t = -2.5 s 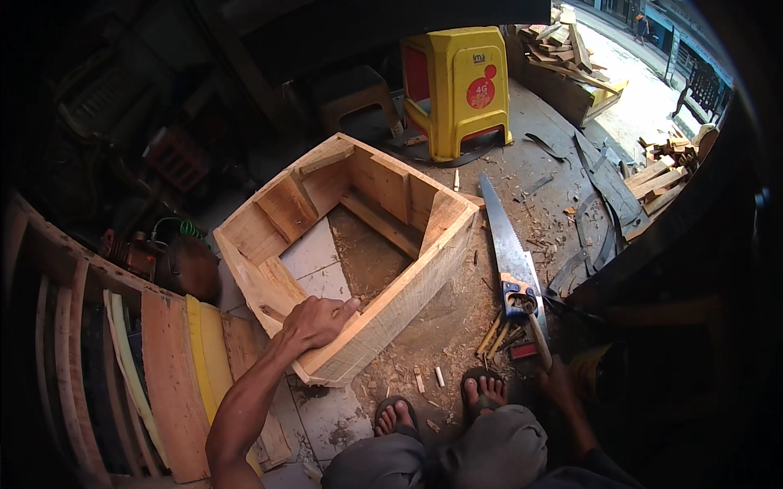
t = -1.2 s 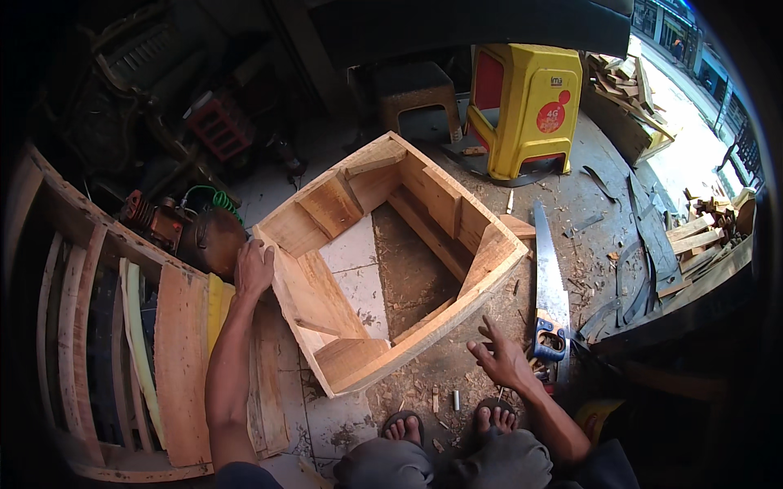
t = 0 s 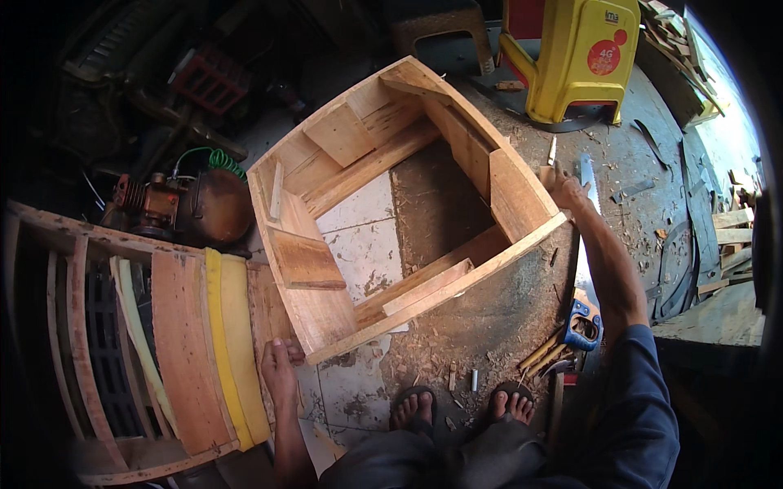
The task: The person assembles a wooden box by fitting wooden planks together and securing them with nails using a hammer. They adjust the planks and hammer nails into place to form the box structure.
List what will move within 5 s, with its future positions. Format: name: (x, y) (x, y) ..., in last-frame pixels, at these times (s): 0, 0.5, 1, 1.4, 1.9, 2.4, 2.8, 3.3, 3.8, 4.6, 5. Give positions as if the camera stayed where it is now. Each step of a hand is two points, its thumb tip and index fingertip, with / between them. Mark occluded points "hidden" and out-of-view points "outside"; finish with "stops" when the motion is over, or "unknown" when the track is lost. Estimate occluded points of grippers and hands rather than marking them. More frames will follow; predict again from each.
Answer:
wooden box frame: (398, 208) (405, 219) (403, 217) (403, 217) (403, 217) (404, 216) (424, 205) (429, 212) (410, 222) (392, 203) (367, 194)
triangular wooden corner block: (546, 178) (561, 147) (403, 322) (403, 321) (404, 322) (419, 320) (420, 320) (415, 323) (412, 338) (392, 325) (405, 312)
left hand: (274, 335)/(289, 339) (340, 329)/(357, 307) (363, 332)/(377, 328) (360, 326)/(373, 324) (359, 310)/(356, 299) (407, 294)/(396, 302) (412, 360)/(401, 283) (369, 323)/(400, 290) (352, 346)/(387, 322) (337, 329)/(370, 319) (358, 330)/(381, 311)
right hand: (543, 191)/(557, 157) (536, 196)/(547, 126) (402, 322)/(404, 302) (400, 319)/(402, 296) (399, 318)/(406, 296) (475, 257)/(488, 220) (510, 200)/(546, 204) (512, 210)/(542, 207) (519, 239)/(536, 225) (497, 305)/(491, 291) (492, 262)/(485, 251)

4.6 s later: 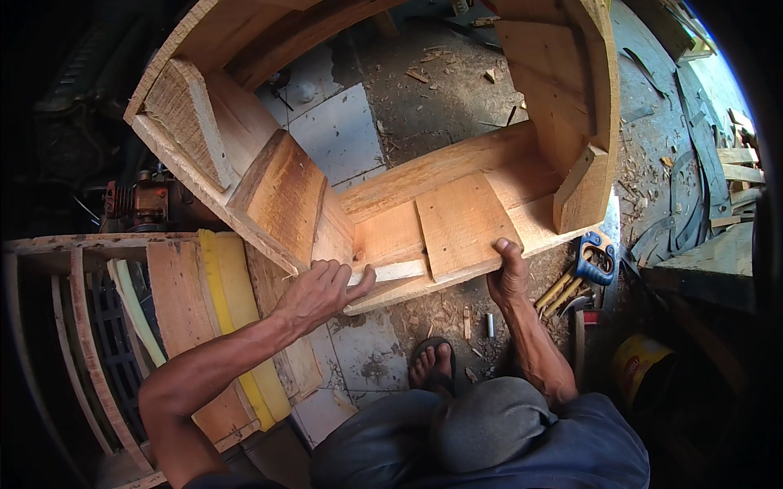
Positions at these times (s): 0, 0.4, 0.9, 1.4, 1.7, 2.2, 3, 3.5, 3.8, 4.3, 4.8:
wooden box frame: (373, 147) (347, 143) (348, 129) (364, 160) (349, 160) (359, 145) (364, 127) (370, 124) (370, 128) (362, 147) (353, 156)
triangular wooden corner block: (389, 271) (402, 257) (419, 247) (433, 264) (419, 265) (434, 250) (419, 249) (423, 250) stops
left hand: (336, 286)/(367, 270) (359, 285)/(379, 261) (388, 282)/(400, 256) (402, 288)/(419, 268) (403, 290)/(412, 265) (423, 275)/(409, 256) (417, 274)/(401, 258) (421, 274)/(405, 258) stops
right hand: (500, 241)/(492, 228) (488, 195)/(481, 187) (463, 216)/(480, 185) (459, 270)/(447, 244) (435, 266)/(421, 251) (462, 279)/(457, 253) (641, 353)/(644, 351) (642, 352)/(645, 351) (647, 352)/(648, 352) (664, 352)/(654, 346) (662, 352)/(657, 355)

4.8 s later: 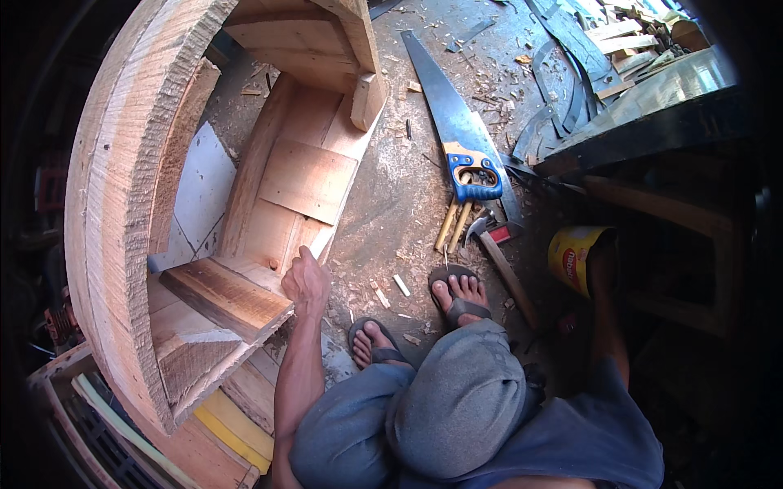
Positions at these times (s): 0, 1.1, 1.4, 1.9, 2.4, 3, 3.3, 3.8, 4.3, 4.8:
wooden box frame: (218, 189) (213, 155) (214, 156) (220, 172) (222, 195) (247, 219) (248, 228) (235, 205) (217, 187) (215, 194)
small metal nail: hidden hidden hidden hidden (416, 227) (328, 239) (328, 240) (322, 240) (324, 236) (326, 248)
left hand: (321, 267)/(305, 259) (320, 269)/(296, 259) (320, 269)/(299, 259) (325, 266)/(305, 256) (323, 265)/(309, 257) (327, 258)/(317, 258) (327, 260)/(316, 258) (325, 245)/(318, 235) (326, 247)/(320, 238) (326, 258)/(316, 238)
right hand: (604, 234)/(601, 239) (589, 257)/(590, 260) (583, 248)/(587, 245) (600, 263)/(602, 265) (422, 228)/(419, 222) (329, 235)/(329, 230) (330, 242)/(329, 236) (326, 238)/(327, 233) (326, 232)/(324, 226) (335, 254)/(325, 249)

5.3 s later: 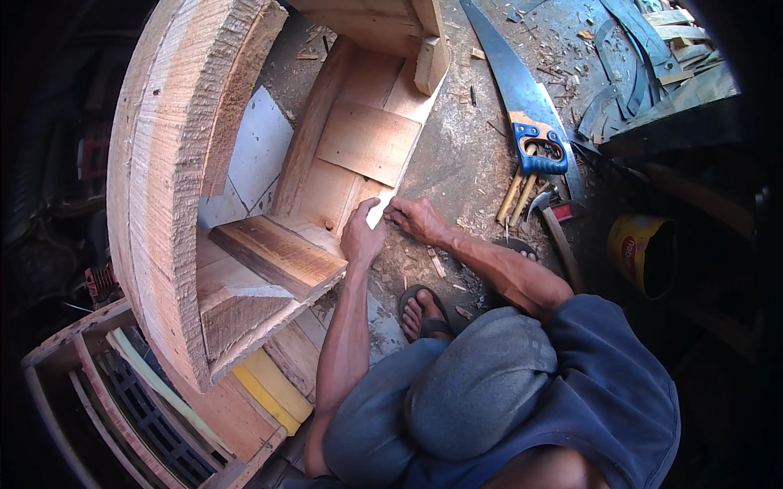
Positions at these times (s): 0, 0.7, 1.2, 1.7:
claw hammer with wooden handle: (558, 236) (558, 236) (558, 236) (547, 209)
left hand: (381, 219)/(374, 201) (384, 221)/(374, 201) (386, 211)/(375, 202) (387, 202)/(379, 201)
right hand: (391, 215)/(386, 210) (390, 214)/(389, 211) (385, 201)/(384, 198) (547, 230)/(551, 212)

